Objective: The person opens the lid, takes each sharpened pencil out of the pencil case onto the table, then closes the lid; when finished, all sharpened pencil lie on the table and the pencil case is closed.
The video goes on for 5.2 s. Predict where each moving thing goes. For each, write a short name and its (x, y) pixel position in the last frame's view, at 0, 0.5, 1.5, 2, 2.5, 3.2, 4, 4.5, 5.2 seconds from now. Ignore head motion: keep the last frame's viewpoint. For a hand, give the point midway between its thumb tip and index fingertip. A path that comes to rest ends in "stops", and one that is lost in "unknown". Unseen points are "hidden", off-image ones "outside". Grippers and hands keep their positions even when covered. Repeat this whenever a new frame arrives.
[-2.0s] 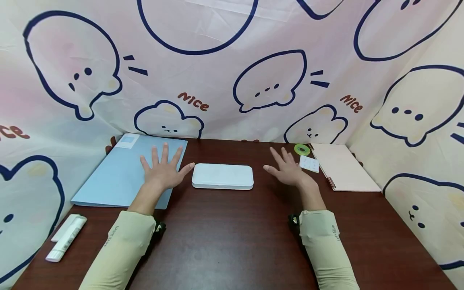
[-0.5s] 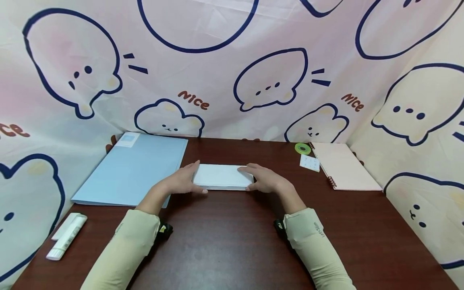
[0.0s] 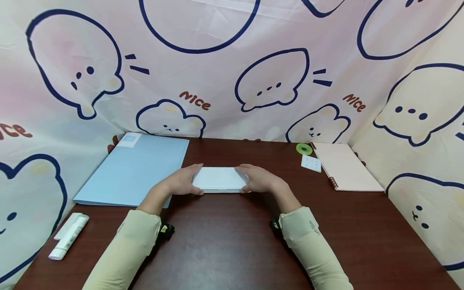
white plastic pencil case: (220, 180) (223, 180) (223, 171) stops
teal pencil: hidden hidden hidden hidden hidden hidden (220, 170) (227, 168) (272, 165)
right hand: (232, 179) (233, 177) (235, 145) (237, 155) (233, 171) (235, 181) (236, 180) (246, 173) (284, 168)

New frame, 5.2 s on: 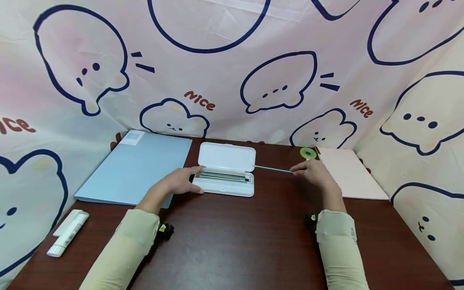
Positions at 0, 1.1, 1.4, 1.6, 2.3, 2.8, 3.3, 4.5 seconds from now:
teal pencil: hidden hidden hidden hidden hidden hidden (223, 175) (246, 168)
right hand: (288, 172) (288, 177) (289, 177) (288, 177) (249, 166) (231, 181) (233, 180) (256, 172)

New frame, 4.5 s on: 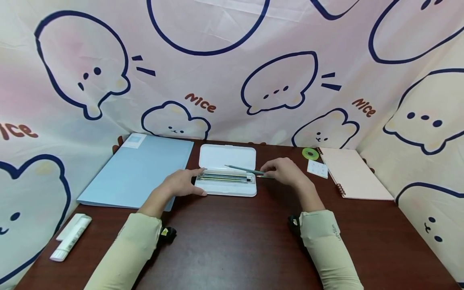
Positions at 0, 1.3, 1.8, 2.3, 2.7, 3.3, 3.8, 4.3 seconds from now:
teal pencil: (248, 170) (282, 178) (282, 179) (281, 181) (281, 181) (279, 180) (278, 179) (287, 184)
right hand: (258, 174) (292, 179) (289, 180) (292, 182) (289, 184) (286, 180) (284, 179) (279, 179)

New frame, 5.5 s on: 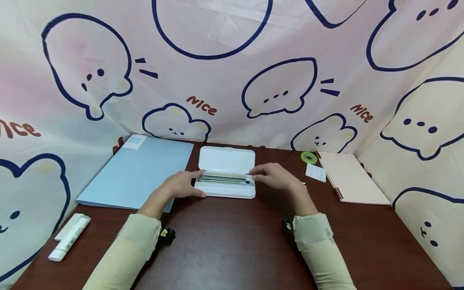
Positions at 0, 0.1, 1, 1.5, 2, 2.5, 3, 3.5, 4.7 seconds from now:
teal pencil: hidden hidden (224, 179) (226, 178) (239, 178) (276, 179) (280, 183) stops
right hand: (247, 177) (241, 178) (235, 185) (237, 183) (258, 179) (283, 181) (291, 185) (290, 185) (277, 188)

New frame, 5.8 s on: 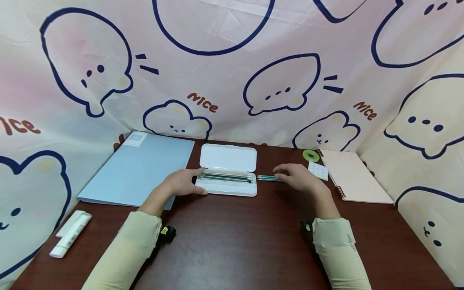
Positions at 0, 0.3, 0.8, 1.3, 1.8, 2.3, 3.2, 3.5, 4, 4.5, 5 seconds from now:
pale yellow pencil: hidden hidden hidden (224, 177) (225, 178) (229, 181) (283, 175) (284, 181) stops
right hand: (270, 174) (252, 168) (236, 175) (235, 180) (236, 182) (239, 177) (294, 178) (300, 182) (295, 183) (293, 180) (279, 186)

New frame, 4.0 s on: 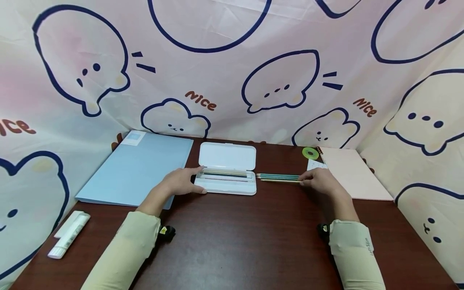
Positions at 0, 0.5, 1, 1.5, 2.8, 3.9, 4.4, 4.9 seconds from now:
red pencil: (227, 180) (227, 180) (227, 180) (227, 180) (227, 180) (226, 179) (231, 177) (260, 174)
right hand: (295, 182) (292, 178) (278, 184) (275, 183) (227, 179) (231, 180) (237, 176) (265, 175)

